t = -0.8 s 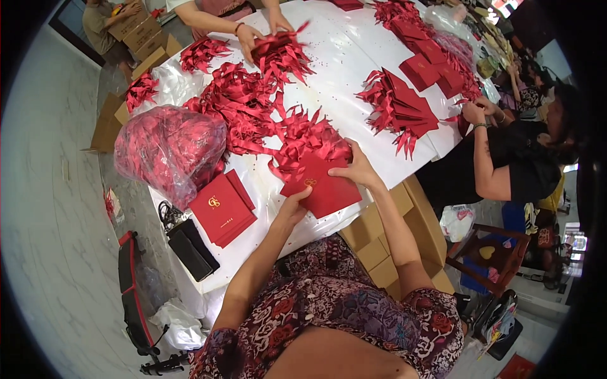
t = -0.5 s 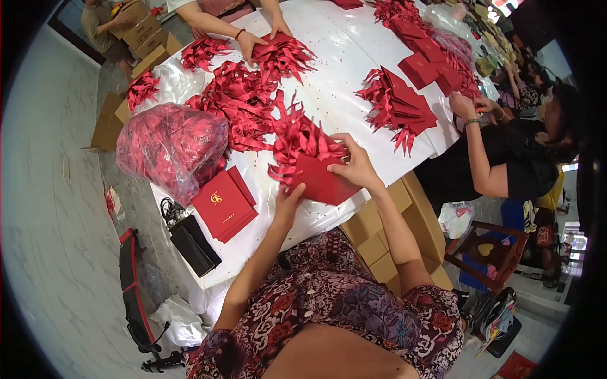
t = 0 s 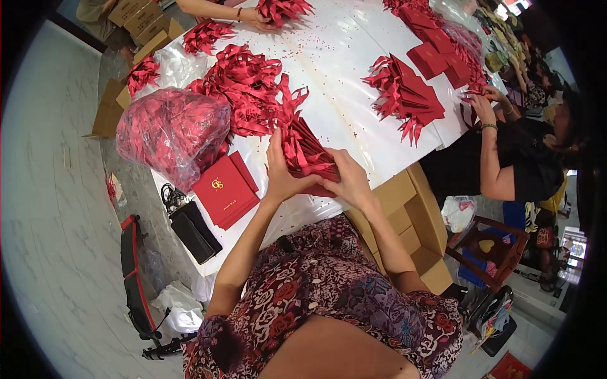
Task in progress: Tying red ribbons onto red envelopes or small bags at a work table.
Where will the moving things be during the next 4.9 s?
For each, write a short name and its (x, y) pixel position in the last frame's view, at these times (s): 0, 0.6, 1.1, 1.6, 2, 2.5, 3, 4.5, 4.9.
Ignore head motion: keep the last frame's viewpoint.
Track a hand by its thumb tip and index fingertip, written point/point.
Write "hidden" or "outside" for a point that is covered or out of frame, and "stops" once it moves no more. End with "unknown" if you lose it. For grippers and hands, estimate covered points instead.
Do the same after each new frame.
left hand: (319, 175)/(280, 129) (278, 157)/(272, 156) (294, 145)/(286, 131) (257, 143)/(247, 138) (299, 167)/(288, 166) (270, 138)/(269, 132) (273, 132)/(281, 127) (274, 144)/(278, 139) (270, 142)/(273, 137)

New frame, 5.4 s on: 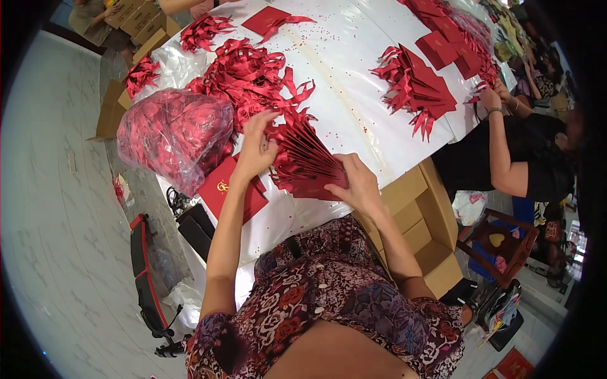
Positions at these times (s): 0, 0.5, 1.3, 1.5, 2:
stack of red paper bags with ribbons: (307, 162) (312, 166) (321, 169) (325, 167) (332, 166)
left hand: (275, 143)/(273, 114) (304, 183)/(296, 130) (311, 179)/(304, 146) (310, 179)/(302, 148) (320, 185)/(306, 145)
right hand: (329, 187)/(336, 156) (333, 184)/(340, 160) (338, 180)/(347, 158) (345, 179)/(356, 151) (345, 179)/(368, 157)

